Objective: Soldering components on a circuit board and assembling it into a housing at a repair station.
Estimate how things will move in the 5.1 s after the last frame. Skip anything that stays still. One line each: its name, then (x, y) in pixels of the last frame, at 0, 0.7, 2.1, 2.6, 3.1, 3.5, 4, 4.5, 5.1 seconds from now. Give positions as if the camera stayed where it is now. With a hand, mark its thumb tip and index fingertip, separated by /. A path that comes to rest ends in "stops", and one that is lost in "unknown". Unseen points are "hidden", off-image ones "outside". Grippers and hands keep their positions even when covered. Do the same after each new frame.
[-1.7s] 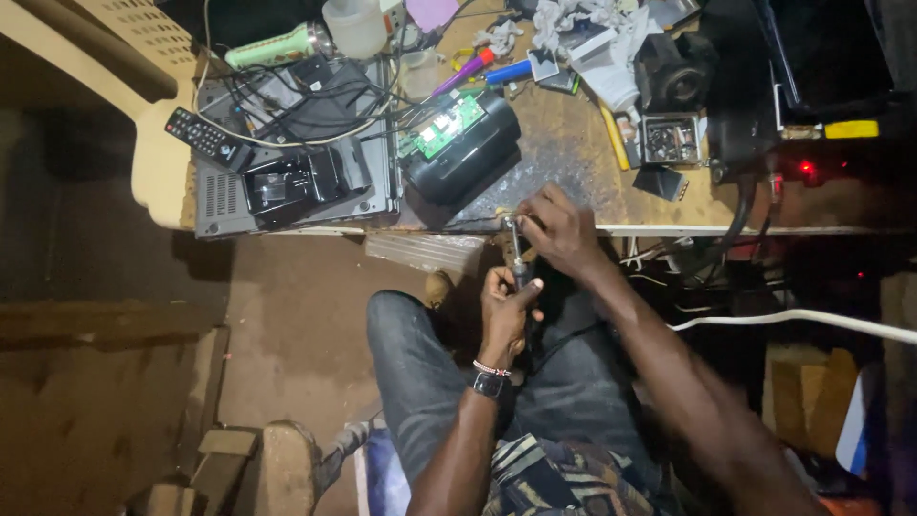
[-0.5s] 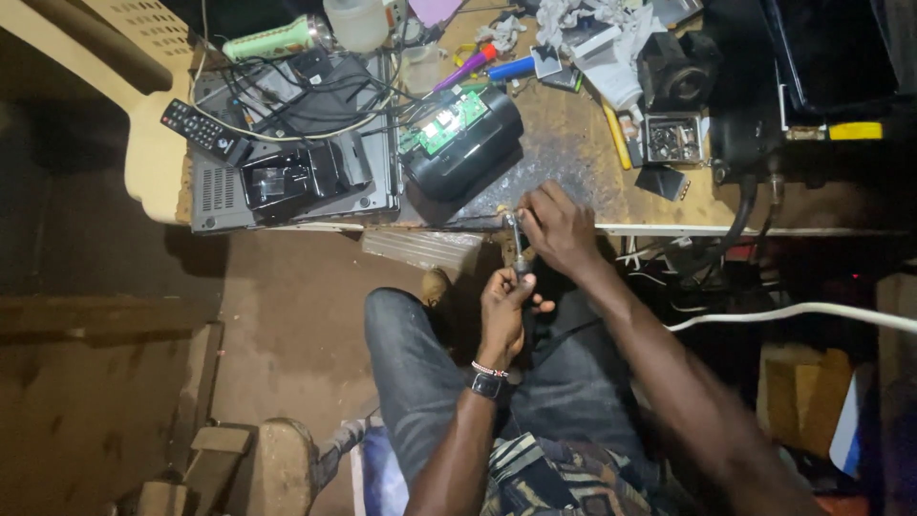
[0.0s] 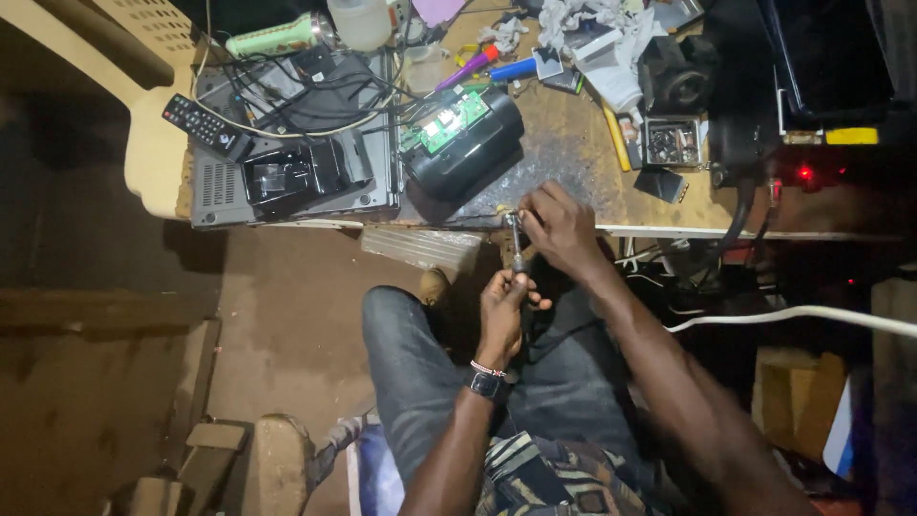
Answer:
black-handled soldering iron: (519, 272) (523, 280) (521, 281) (493, 213) (520, 212) (590, 186) (623, 167) (614, 158) (617, 158)
black cylindrical speaker housing: (467, 149) (467, 149) (467, 149) (467, 149) (467, 149) (467, 146) (522, 166) (538, 173) (553, 179)
long green circuit board: (453, 122) (453, 122) (453, 122) (453, 122) (453, 122) (453, 122) (509, 142) (535, 142) (558, 165)
left hand: (523, 278)/(524, 279) (516, 275)/(533, 280) (514, 279)/(533, 278) (485, 207)/(487, 205) (506, 208)/(504, 205) (468, 202)/(394, 137) (519, 210)/(468, 154) (535, 217)/(482, 158) (542, 222)/(512, 167)
right hand: (521, 212)/(527, 214) (523, 212)/(526, 212) (560, 186)/(554, 183) (555, 302)/(547, 306) (560, 229)/(551, 199) (609, 195)/(603, 172) (632, 182)/(634, 157) (615, 182)/(628, 145) (588, 183)/(614, 150)

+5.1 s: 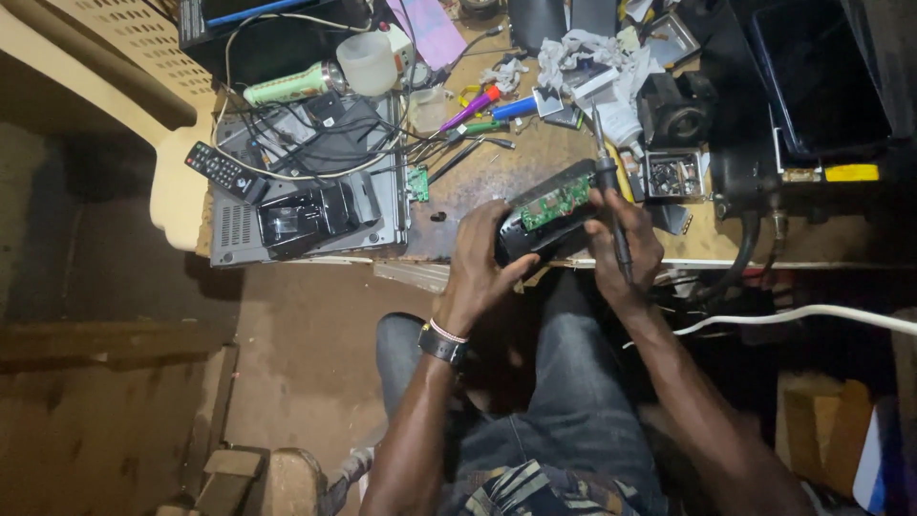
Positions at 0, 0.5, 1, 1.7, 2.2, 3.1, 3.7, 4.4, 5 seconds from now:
black-handled soldering iron: (612, 199) (616, 196) (619, 197) (622, 198) (618, 200) (618, 197) (608, 204) (629, 255) (617, 256)
left hand: (541, 261)/(510, 208) (506, 217)/(503, 200) (503, 167)/(499, 165) (500, 152)/(497, 153) (472, 176)/(479, 162) (503, 206)/(502, 204) (507, 208)/(508, 208) (511, 209)/(511, 207) (515, 210)/(513, 207)
right hand: (585, 224)/(609, 191) (584, 216)/(615, 175) (586, 216)/(616, 176) (588, 214)/(617, 177) (588, 215)/(616, 176) (587, 212)/(616, 174) (597, 226)/(613, 194) (626, 242)/(632, 238) (609, 244)/(614, 239)

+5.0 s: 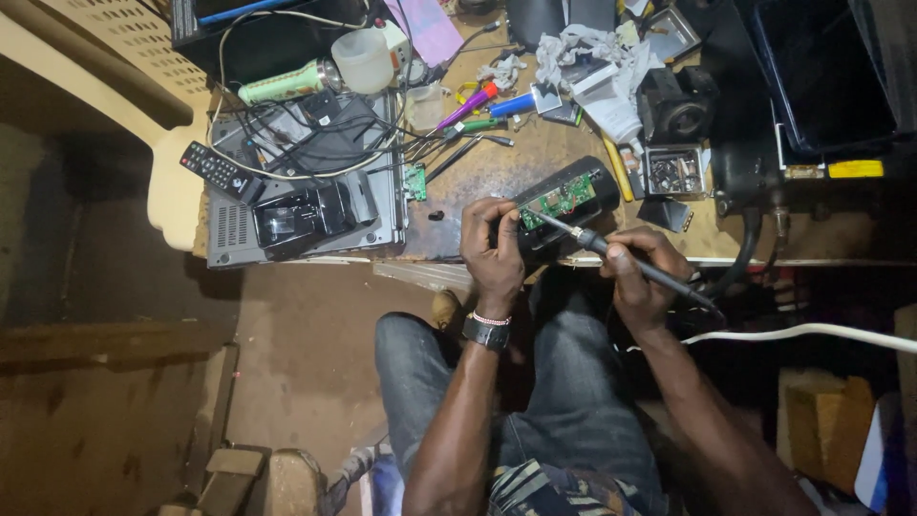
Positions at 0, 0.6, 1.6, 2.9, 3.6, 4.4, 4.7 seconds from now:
black-handled soldering iron: (618, 255) (615, 254) (612, 261) (609, 263) (613, 257) (598, 242) (599, 241)
long green circuit board: (556, 202) (556, 203) (556, 203) (556, 203) (555, 204) (541, 187) (547, 191)
left hand: (514, 209)/(512, 206) (515, 208)/(513, 206) (515, 209)/(512, 207) (513, 209)/(511, 207) (496, 206)/(498, 204) (469, 174)/(461, 169) (497, 203)/(501, 202)
right hand: (610, 243)/(614, 238) (611, 244)/(614, 239) (602, 249)/(605, 245) (599, 256)/(603, 251) (612, 250)/(614, 242) (590, 247)/(598, 214) (591, 250)/(600, 215)

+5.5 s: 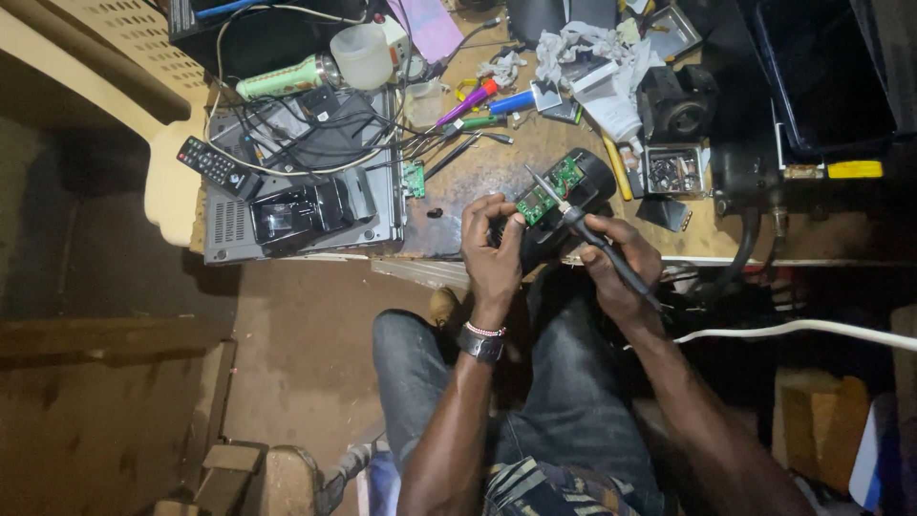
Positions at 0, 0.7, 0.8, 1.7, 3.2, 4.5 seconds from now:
black-handled soldering iron: (595, 238) (602, 243) (599, 242) (571, 240) (570, 235) (618, 237)
long green circuit board: (549, 191) (550, 192) (550, 192) (556, 194) (557, 201) (564, 205)
left hand: (519, 215)/(513, 207) (520, 216)/(514, 208) (520, 218)/(514, 208) (524, 218)/(522, 214) (533, 234)/(531, 232) (529, 234)/(531, 241)
right hand: (588, 245)/(596, 219) (595, 241)/(600, 219) (590, 241)/(594, 217) (554, 263)/(565, 218) (551, 229)/(553, 213) (601, 236)/(605, 212)

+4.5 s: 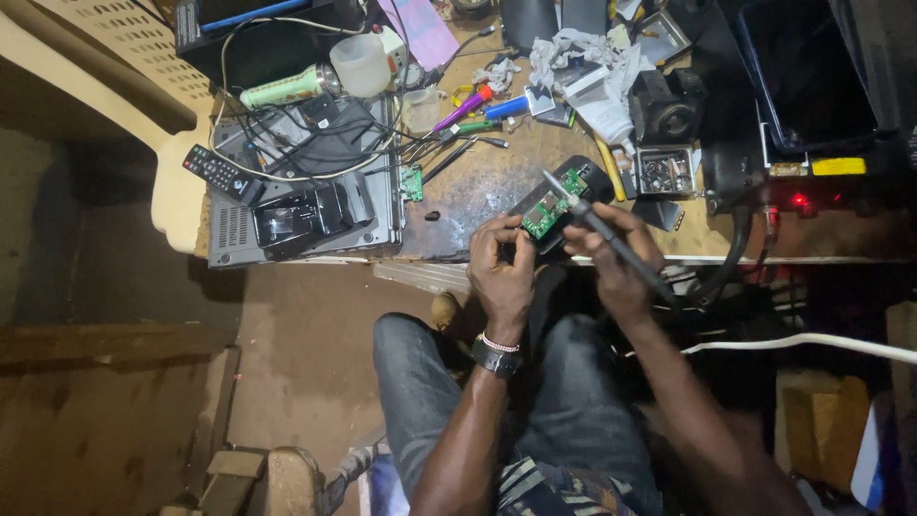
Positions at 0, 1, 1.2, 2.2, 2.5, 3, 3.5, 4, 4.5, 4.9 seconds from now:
black-handled soldering iron: (608, 234) (636, 249) stops
right hand: (591, 233)/(594, 210) (618, 236)/(612, 227) (618, 237)/(613, 226) (619, 237)/(614, 228) (627, 235)/(620, 225) stops

